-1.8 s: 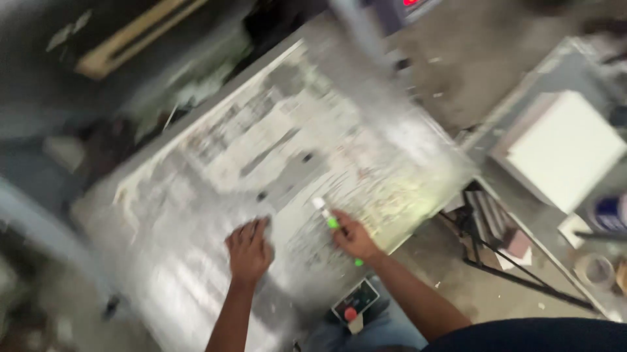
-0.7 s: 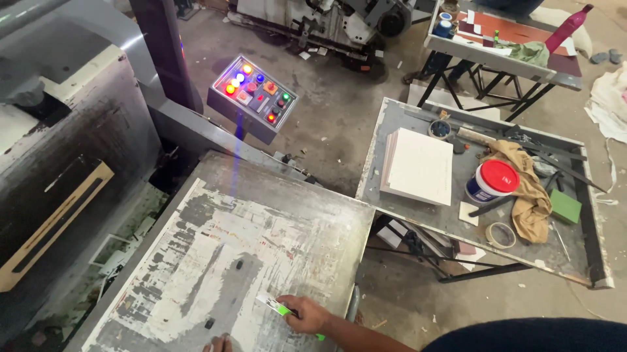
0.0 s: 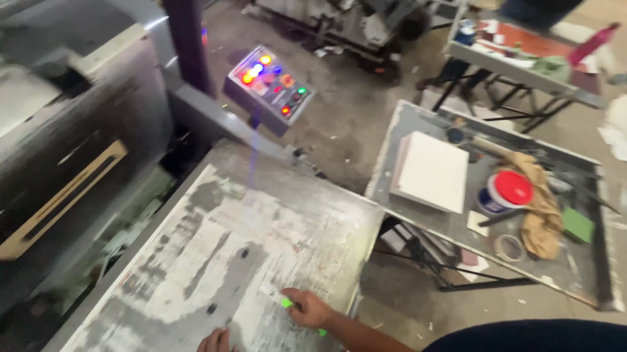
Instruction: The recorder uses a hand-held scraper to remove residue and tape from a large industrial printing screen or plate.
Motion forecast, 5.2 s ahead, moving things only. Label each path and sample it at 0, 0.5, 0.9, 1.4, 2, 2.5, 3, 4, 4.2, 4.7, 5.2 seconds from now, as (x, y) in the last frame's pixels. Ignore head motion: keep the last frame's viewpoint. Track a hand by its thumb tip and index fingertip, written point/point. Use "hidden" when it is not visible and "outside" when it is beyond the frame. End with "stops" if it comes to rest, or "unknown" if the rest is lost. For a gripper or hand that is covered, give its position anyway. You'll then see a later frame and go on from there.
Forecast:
green utility knife: (292, 307) (315, 306) (278, 332) (265, 334) (263, 336) (261, 337) (265, 338) (258, 327) (256, 328) (263, 337) (261, 326)
left hand: (235, 338)/(227, 321) (244, 349)/(238, 330) stops
right hand: (299, 304)/(292, 283) (313, 312)/(308, 295) (285, 339)/(271, 316) (271, 341)/(258, 319) (274, 344)/(255, 324) (279, 347)/(257, 326) (280, 350)/(260, 328) (272, 340)/(256, 320) (273, 341)/(255, 322) (283, 351)/(262, 329) (278, 341)/(260, 318)

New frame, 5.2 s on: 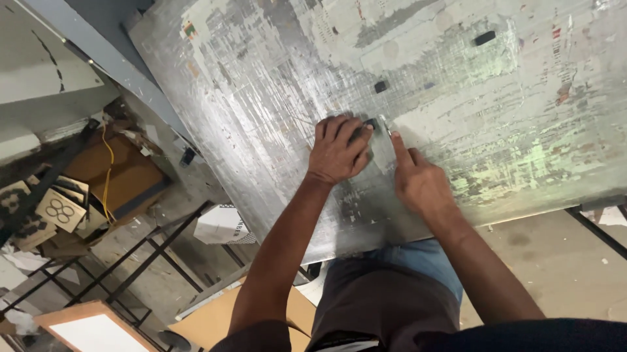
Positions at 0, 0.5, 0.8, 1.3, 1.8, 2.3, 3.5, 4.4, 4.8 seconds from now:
green utility knife: (392, 140) (385, 142) (384, 142) (391, 154) (385, 140) (385, 154) (386, 157) (383, 150) (403, 168)
right hand: (400, 168)/(398, 133) (396, 164)/(390, 133) (396, 167)/(388, 133) (402, 182)/(396, 148) (394, 163)/(388, 131) (399, 182)/(391, 146) (397, 186)/(392, 152) (395, 178)/(387, 143) (408, 181)/(403, 148)

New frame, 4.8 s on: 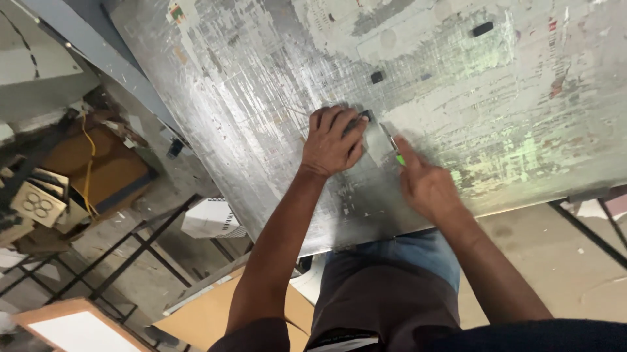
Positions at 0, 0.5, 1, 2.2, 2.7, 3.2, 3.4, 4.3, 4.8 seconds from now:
green utility knife: (400, 158) (437, 135) (444, 126) (446, 125) (446, 127) (452, 134) (445, 130) stops
left hand: (358, 141)/(363, 119) (353, 154)/(350, 134) (337, 202)/(322, 187) stops
right hand: (405, 172)/(401, 138) (422, 136)/(417, 122) (409, 124)/(393, 115) (415, 121)/(393, 113) (419, 127)/(392, 119) (417, 133)/(394, 124) (416, 125)/(394, 115) (422, 133)/(395, 122) (422, 131)/(395, 121)

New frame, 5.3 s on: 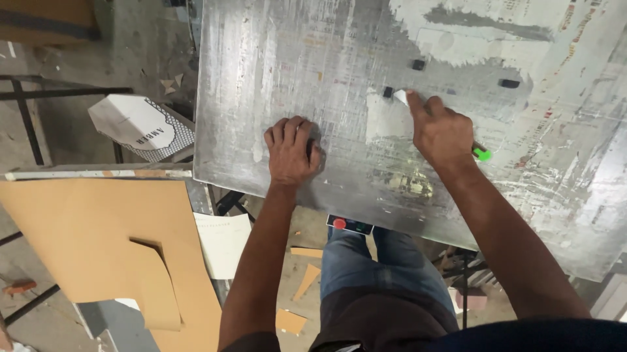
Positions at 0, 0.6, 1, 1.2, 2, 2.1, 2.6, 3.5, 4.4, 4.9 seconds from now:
green utility knife: (443, 126) (444, 126) (443, 127) (441, 130) (442, 131) (442, 133) (443, 136) (439, 138) (441, 133) (440, 132)
right hand: (420, 111)/(412, 92) (424, 111)/(411, 93) (424, 118)/(411, 95) (426, 119)/(412, 95) (427, 120)/(415, 96) (424, 122)/(412, 100) (427, 127)/(415, 101) (422, 128)/(409, 103) stops

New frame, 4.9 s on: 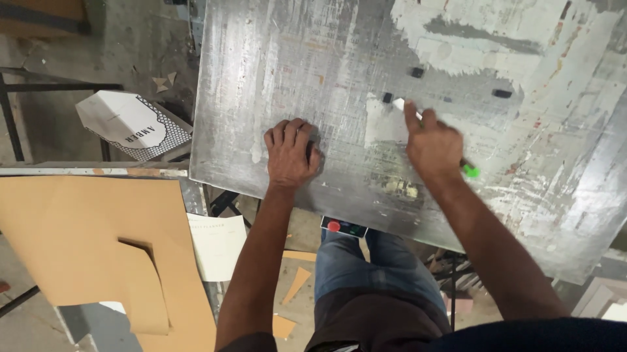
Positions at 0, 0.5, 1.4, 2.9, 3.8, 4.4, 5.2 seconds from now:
green utility knife: (437, 138) (473, 168) (462, 118) (445, 131) (420, 113) (502, 145) (431, 255)
left hand: (316, 149)/(310, 128) (315, 149)/(310, 127) (316, 148)/(310, 126) (317, 148)/(311, 124) (319, 143)/(314, 121) (324, 140)/(321, 120) (351, 115)/(355, 97)
right hand: (419, 129)/(410, 105) (452, 151)/(454, 130) (431, 101)/(421, 94) (426, 114)/(416, 95) (423, 108)/(433, 86) (508, 139)/(523, 130) (472, 296)/(467, 289)

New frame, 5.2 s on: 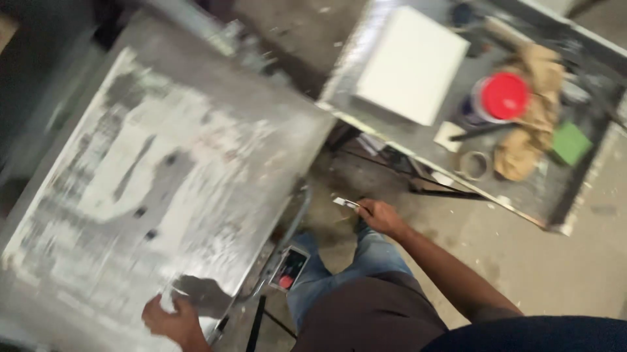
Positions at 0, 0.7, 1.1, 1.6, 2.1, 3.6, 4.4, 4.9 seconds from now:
green utility knife: (357, 206) (561, 148) (530, 165) stops
flat black strip: (479, 132) (479, 132) (479, 132) (479, 132) (480, 43) outside stops
tan cloth rag: (537, 108) (537, 108) (537, 108) (537, 108) (537, 108) outside outside outside
left hand: (180, 296)/(164, 294) (339, 203)/(338, 193) (287, 217)/(286, 208) (284, 222)/(286, 213) (333, 152)/(334, 143) (447, 37)/(451, 18) outside outside
right hand: (356, 210)/(357, 207) (584, 137)/(603, 125) (521, 134)/(531, 121) (458, 121)/(457, 112) (485, 69)/(485, 51) (497, 21)/outside outside outside

